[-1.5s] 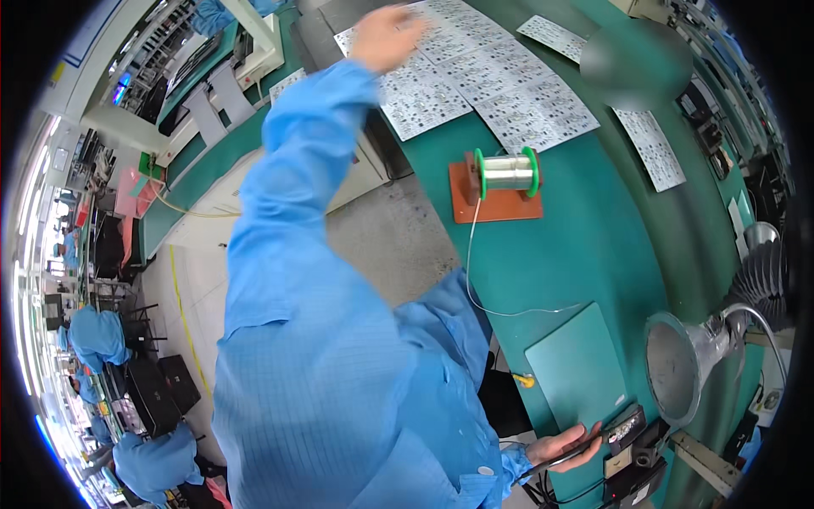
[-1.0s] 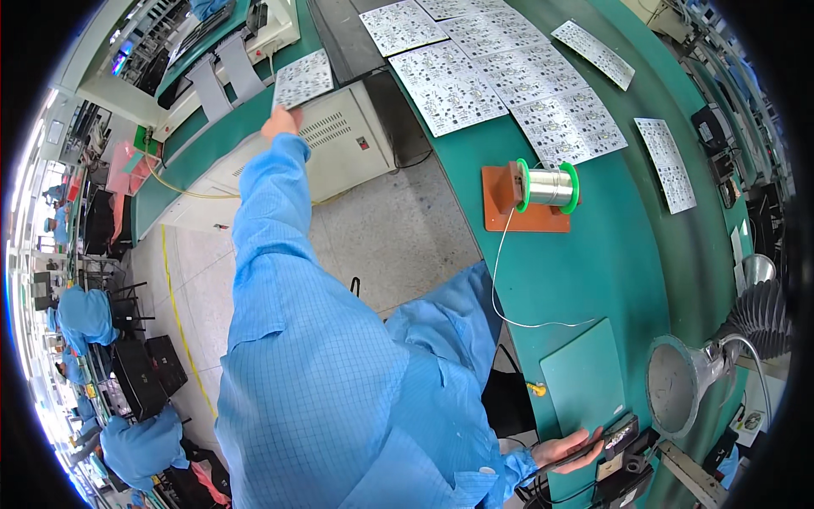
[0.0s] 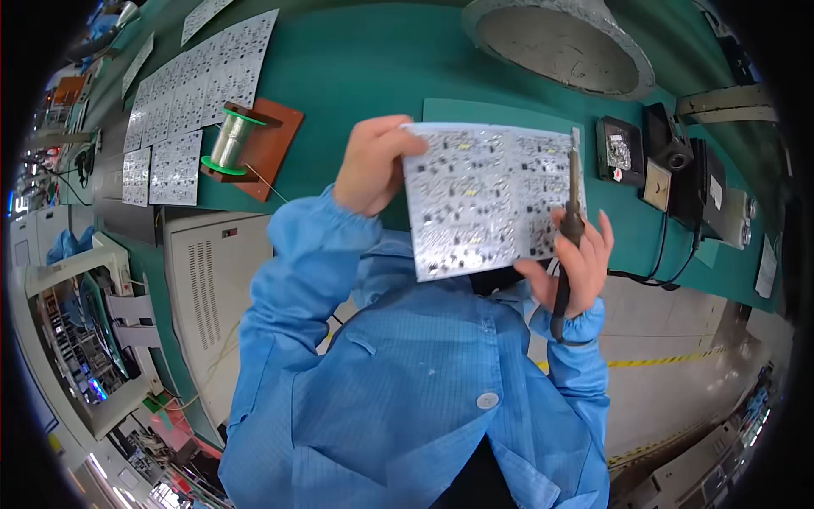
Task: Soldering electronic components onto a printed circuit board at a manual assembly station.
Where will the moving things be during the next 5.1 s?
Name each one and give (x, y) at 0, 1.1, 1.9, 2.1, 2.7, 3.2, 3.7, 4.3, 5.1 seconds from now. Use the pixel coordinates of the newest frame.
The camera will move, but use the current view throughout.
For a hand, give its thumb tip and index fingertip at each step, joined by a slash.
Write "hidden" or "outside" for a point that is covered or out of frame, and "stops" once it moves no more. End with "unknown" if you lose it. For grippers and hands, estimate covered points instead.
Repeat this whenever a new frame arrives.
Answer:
white circuit board panel: (490, 199) (505, 157) stops
black-handled soldering iron: (571, 229) (568, 199) (566, 223) (567, 220) (626, 213) (612, 206) (542, 200) (501, 216) (517, 191)
strand of solder wire: (273, 190) (331, 210) (368, 199) (369, 198) (357, 199) (338, 186) (326, 203) (323, 205) (320, 195)
left hand: (420, 141)/(421, 146) (426, 206)/(431, 195) (468, 201)/(475, 195) (471, 202)/(476, 195) (450, 200)/(455, 192) (431, 168)/(433, 159) (412, 185)/(410, 182) (417, 197)/(411, 195) (417, 171)/(414, 170)
right hand: (516, 262)/(560, 227) (557, 238)/(575, 201) (575, 239)/(572, 220) (575, 238)/(573, 220) (624, 225)/(633, 207) (614, 222)/(623, 204) (550, 218)/(550, 200) (501, 231)/(506, 222) (523, 205)/(527, 195)

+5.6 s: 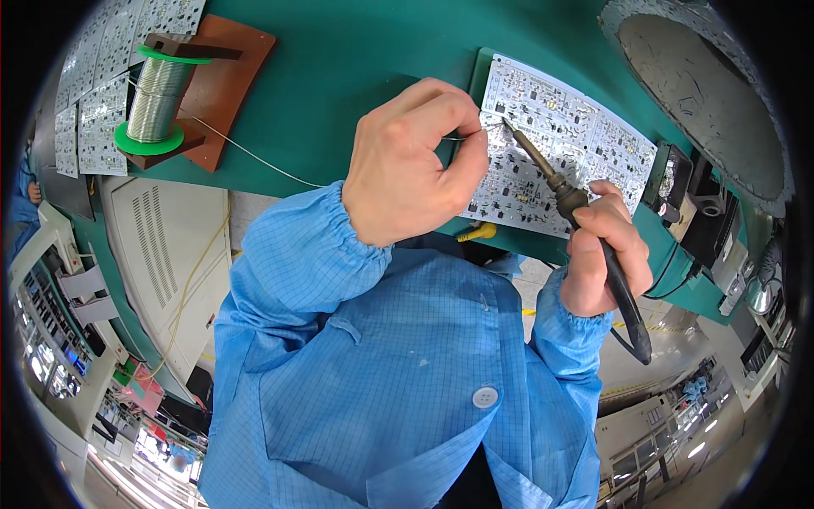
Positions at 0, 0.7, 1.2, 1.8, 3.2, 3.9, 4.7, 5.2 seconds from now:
black-handled soldering iron: (577, 210) (594, 208) (579, 205) (673, 247) (629, 225) (643, 241) (643, 232) (642, 239)
strand of solder wire: (315, 186) (301, 176) (303, 177) (291, 175) (293, 198) (392, 183) (404, 170) (446, 168)
left hand: (472, 136)/(471, 135) (466, 120)/(469, 118) (467, 132)/(468, 126) (442, 125)/(444, 120) (430, 132)/(430, 125) (533, 190)/(544, 188) (538, 164)/(550, 158) (562, 193)/(574, 194)
right hand: (580, 232)/(582, 213) (599, 229)/(601, 216) (583, 231)/(586, 210) (660, 271)/(674, 249) (589, 226)/(634, 219) (627, 262)/(647, 240) (627, 249)/(641, 232) (625, 253)/(640, 237)

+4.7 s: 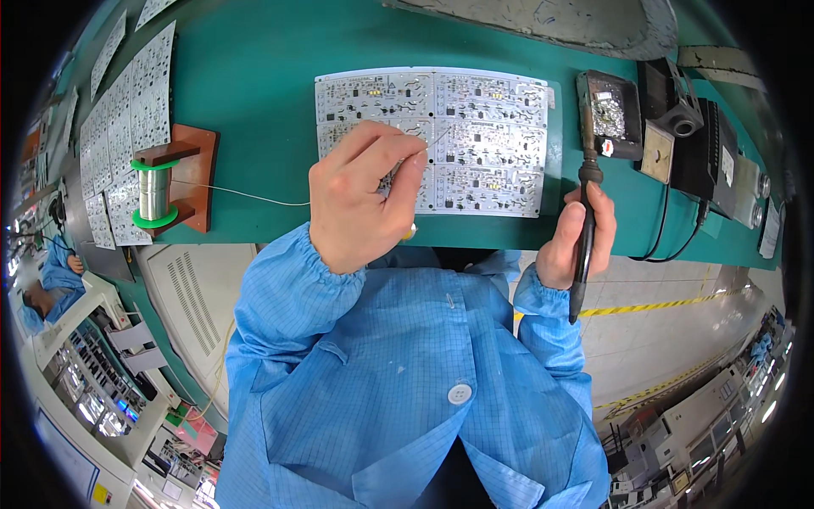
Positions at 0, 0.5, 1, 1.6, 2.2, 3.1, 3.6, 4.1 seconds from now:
white circuit board panel: (432, 140) (432, 140) (454, 153) (426, 161) stops
black-handled soldering iron: (590, 182) (593, 190) (524, 232) (526, 228) (603, 187) (599, 155) (620, 191) (620, 194)
strand of solder wire: (290, 204) (307, 193) (303, 211) (298, 238) (293, 153) (301, 153) (229, 236) (233, 242)
left hand: (416, 157)/(420, 148) (450, 174)/(457, 170) (383, 94)/(383, 82) (466, 259)/(475, 257) (470, 128)/(465, 127) (469, 112)/(469, 110) (298, 135)/(296, 138) (293, 142)/(298, 136)
right hand: (575, 208)/(590, 183) (575, 213)/(591, 189) (504, 218)/(533, 192) (505, 243)/(519, 216) (608, 211)/(606, 180) (612, 171)/(597, 149) (608, 209)/(619, 187) (618, 215)/(632, 189)

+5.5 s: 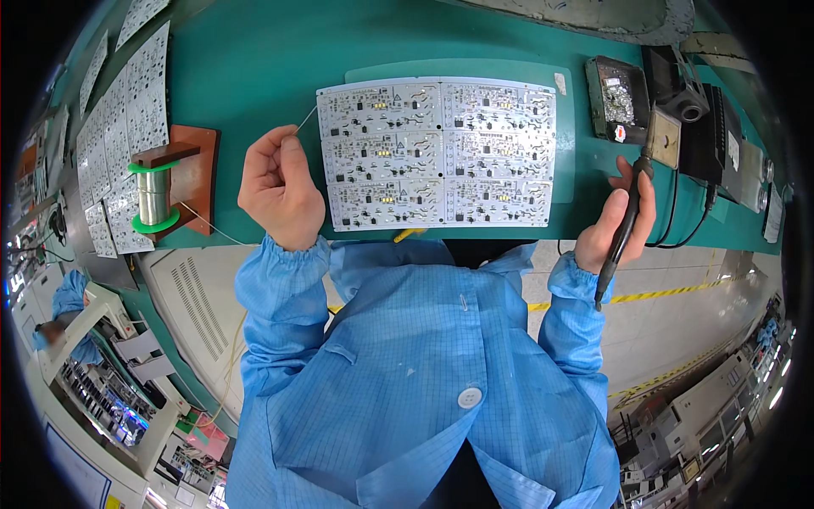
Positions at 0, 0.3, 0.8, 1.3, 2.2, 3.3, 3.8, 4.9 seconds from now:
black-handled soldering iron: (639, 181) (636, 182) (638, 178) (635, 180) (632, 173) (635, 168) (537, 191) (467, 175)
strand of solder wire: (238, 242) (235, 246) (238, 245) (235, 247) (238, 248) (236, 247) (256, 245) (260, 244)
left hand: (287, 140)/(290, 129) (291, 138)/(291, 131) (302, 137)/(298, 144) (299, 136)/(301, 152) (301, 148)/(305, 139) (307, 141)/(307, 127) (360, 164)/(349, 170) (369, 157)/(359, 163)
right hand: (623, 194)/(645, 172) (615, 191)/(639, 172) (620, 190)/(643, 170) (619, 188)/(640, 168) (628, 188)/(643, 164) (629, 183)/(637, 162) (550, 223)/(545, 184) (492, 191)/(471, 166)

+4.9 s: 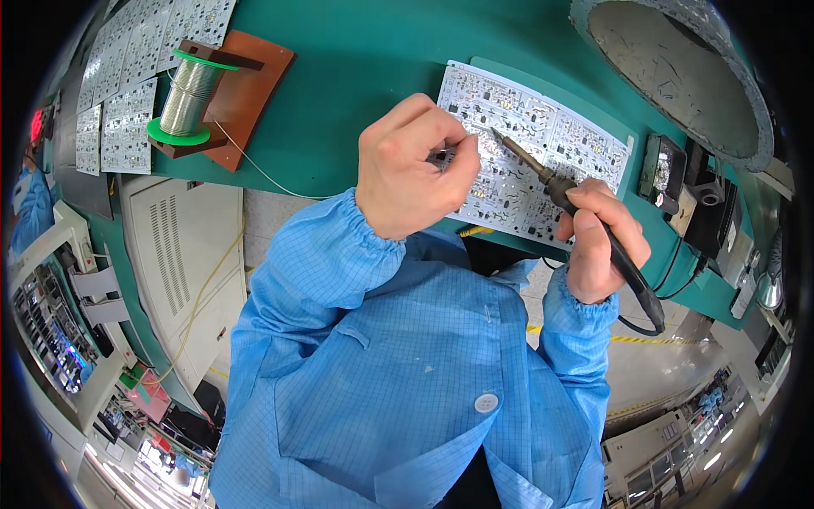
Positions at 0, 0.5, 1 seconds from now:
black-handled soldering iron: (567, 197) (611, 216) (661, 241)
strand of solder wire: (310, 197) (288, 200) (288, 199)
left hand: (466, 145)/(460, 147) (422, 122)/(420, 119) (407, 114)/(412, 106)
right hand: (585, 218)/(573, 191) (620, 239)/(616, 208) (656, 254)/(667, 236)

